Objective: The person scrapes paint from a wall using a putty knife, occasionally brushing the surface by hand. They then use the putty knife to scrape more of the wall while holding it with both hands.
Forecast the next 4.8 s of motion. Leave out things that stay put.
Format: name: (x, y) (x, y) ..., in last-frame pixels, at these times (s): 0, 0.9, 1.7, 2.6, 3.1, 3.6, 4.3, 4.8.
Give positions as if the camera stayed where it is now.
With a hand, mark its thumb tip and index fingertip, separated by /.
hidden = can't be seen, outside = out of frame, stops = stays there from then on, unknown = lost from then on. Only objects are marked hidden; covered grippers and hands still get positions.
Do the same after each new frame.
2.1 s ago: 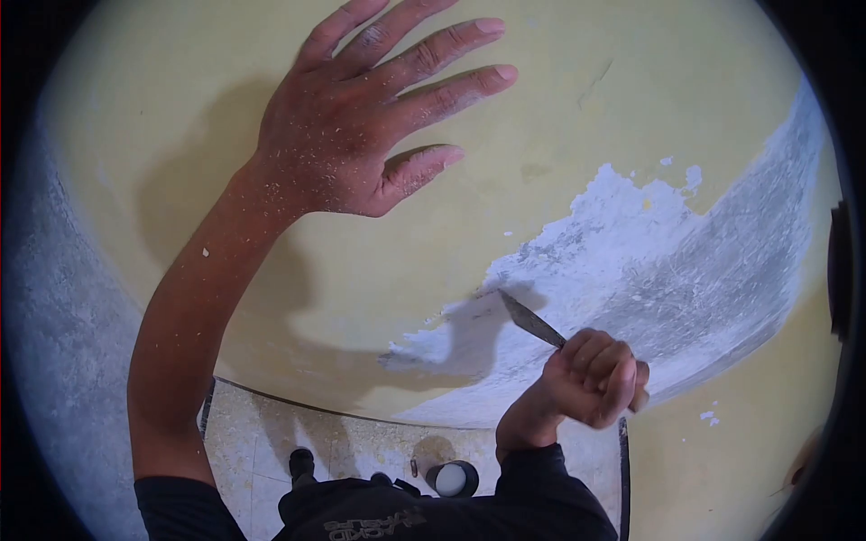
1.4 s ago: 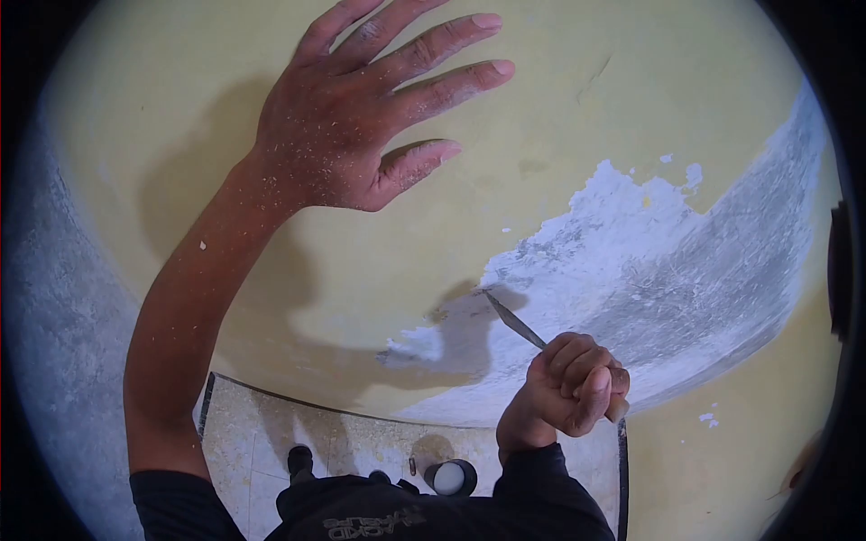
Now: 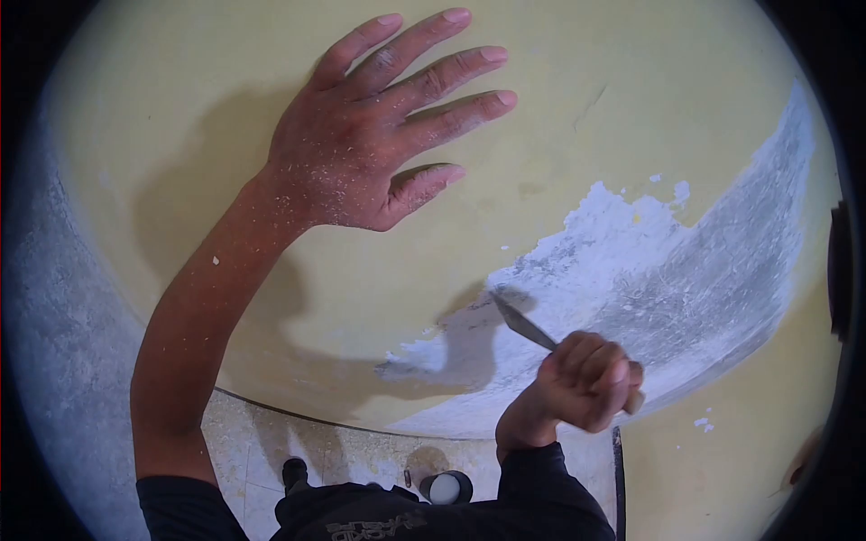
putty knife with wooden handle: (536, 334) (496, 338) (498, 339) (509, 347) (524, 345) (510, 349) (516, 424) (517, 489)
right hand: (595, 357)/(583, 386) (586, 357)/(568, 378) (576, 352)/(565, 378) (570, 363)/(559, 385) (577, 362)/(566, 393) (558, 363)/(546, 378) (546, 430)/(542, 445) (550, 470)/(546, 482)

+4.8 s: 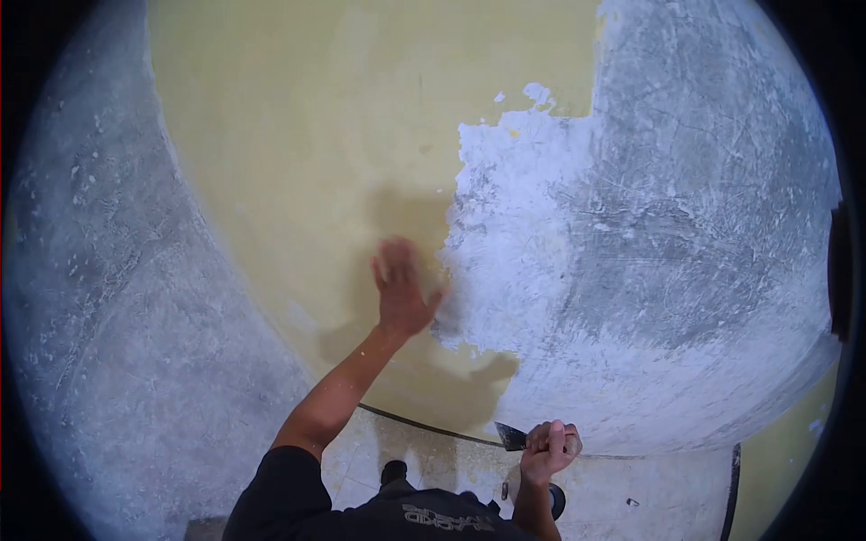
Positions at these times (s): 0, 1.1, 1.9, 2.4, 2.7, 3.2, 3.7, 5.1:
putty knife with wooden handle: (518, 438) (448, 373) (459, 292) (467, 285) (468, 283) (465, 285) (467, 272) (459, 275)
left hand: (448, 292)/(416, 248) (428, 353)/(426, 344) (441, 276)/(458, 293) (449, 258)/(456, 290) (451, 257)/(453, 290) (449, 257)/(450, 292) (453, 254)/(458, 279) (442, 245)/(444, 279)
right hand: (557, 423)/(555, 440) (457, 408)/(473, 395) (454, 297)/(453, 309) (457, 291)/(458, 300) (458, 293)/(459, 301) (454, 294)/(458, 302) (453, 289)/(454, 296) (447, 290)/(451, 294)

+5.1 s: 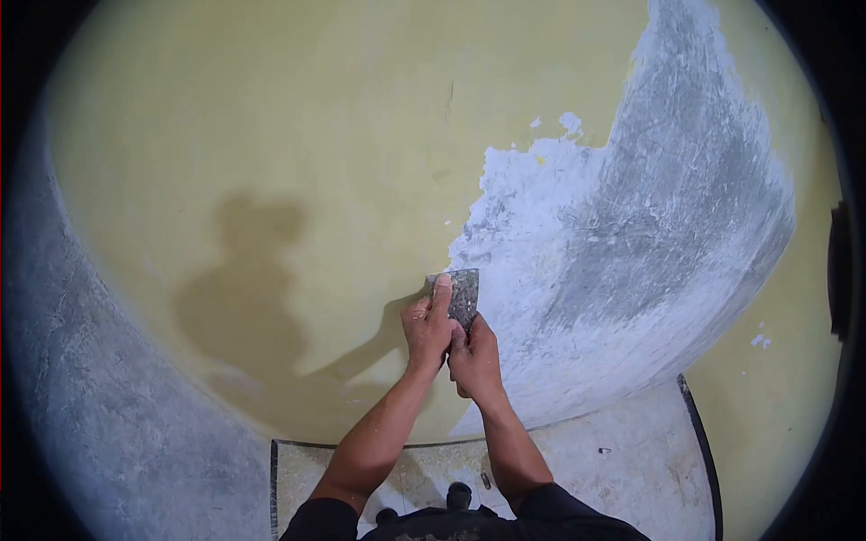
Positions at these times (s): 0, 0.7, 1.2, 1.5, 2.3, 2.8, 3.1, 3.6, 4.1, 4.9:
putty knife with wooden handle: (463, 308) (465, 310) (465, 292) (462, 297) (459, 343) (455, 335) (456, 337) (456, 333) (455, 357) (450, 343)
left hand: (441, 280)/(449, 316) (444, 275)/(447, 315) (443, 265)/(451, 304) (442, 274)/(450, 313) (446, 334)/(452, 360) (444, 326)/(450, 354) (442, 326)/(448, 355) (441, 320)/(447, 351) (441, 347)/(447, 374) (438, 333)/(443, 364)
right hand: (452, 327)/(453, 328) (455, 322)/(455, 318) (456, 314)/(456, 309) (455, 316)/(455, 313) (450, 357)/(451, 351) (446, 352)/(447, 347) (447, 350)/(451, 347) (446, 348)/(449, 346) (446, 371)/(446, 371) (443, 357)/(447, 358)

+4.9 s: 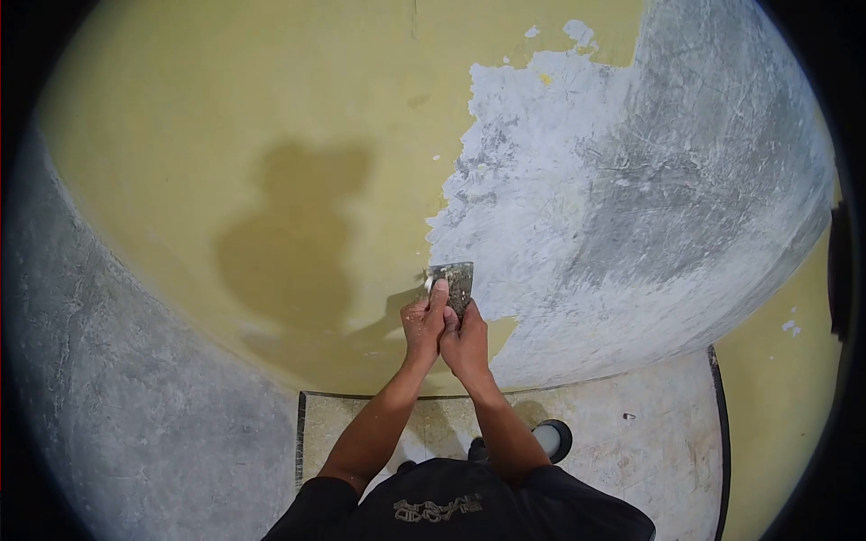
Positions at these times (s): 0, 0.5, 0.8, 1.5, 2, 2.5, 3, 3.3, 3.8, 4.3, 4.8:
putty knife with wooden handle: (457, 296) (456, 294) (453, 291) (451, 277) (452, 276) (454, 252) (457, 266) (458, 254) (462, 246) (463, 256) (495, 282)
left hand: (443, 286)/(449, 320) (438, 280)/(445, 304) (436, 275)/(440, 301) (434, 263)/(443, 295) (434, 251)/(434, 290) (432, 234)/(439, 278) (436, 239)/(442, 282) (440, 227)/(443, 271) (443, 230)/(449, 275) (443, 233)/(452, 277) (473, 280)/(482, 308)
right hand: (449, 312)/(455, 313) (445, 309)/(449, 307) (442, 303)/(444, 300) (442, 295)/(442, 289) (438, 287)/(440, 286) (444, 275)/(443, 274) (443, 279)/(445, 279) (445, 270)/(447, 270) (450, 272)/(457, 277) (452, 275)/(457, 280) (481, 296)/(478, 289)

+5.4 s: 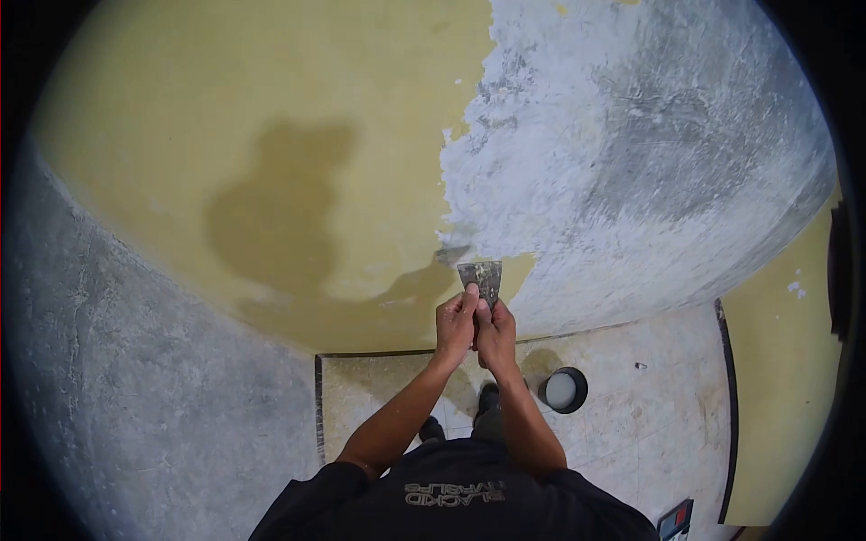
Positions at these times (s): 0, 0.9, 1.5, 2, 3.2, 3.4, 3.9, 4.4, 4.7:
putty knife with wooden handle: (486, 291) (469, 223) (468, 238) (469, 186) (482, 193) (489, 164) (489, 167) (476, 250) (512, 262)
left hand: (473, 289)/(479, 315) (456, 224)/(457, 254) (453, 225)/(460, 254) (453, 185)/(452, 209) (468, 165)/(475, 206) (471, 152)/(478, 194) (467, 142)/(478, 183) (464, 224)/(478, 240) (457, 251)/(466, 246)
right hand: (479, 301)/(472, 311) (465, 235)/(460, 241) (461, 246)/(455, 249) (459, 203)/(452, 207) (476, 195)/(470, 211) (479, 183)/(471, 198) (480, 173)/(474, 186) (474, 283)/(482, 268) (507, 302)/(521, 269)

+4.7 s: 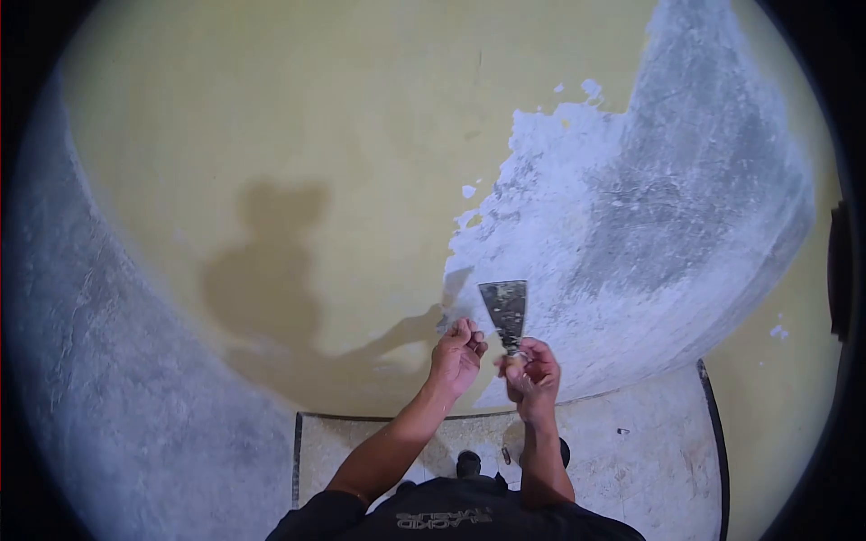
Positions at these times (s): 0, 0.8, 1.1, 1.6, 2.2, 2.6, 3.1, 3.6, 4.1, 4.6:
putty knife with wooden handle: (509, 331) (553, 286) (545, 247) (520, 219) (515, 224) (508, 225) (517, 231) (502, 230) (496, 228) (508, 224)
left hand: (461, 322)/(468, 318) (517, 307)/(506, 302) (457, 182)/(453, 178) (429, 155)/(441, 149) stops
right hand: (504, 364)/(516, 338) (603, 308)/(589, 306) (609, 242)/(601, 262) (578, 212)/(576, 250) (576, 236)/(570, 259) (576, 227)/(573, 252) (562, 236)/(560, 261) (556, 230)/(557, 254) stops

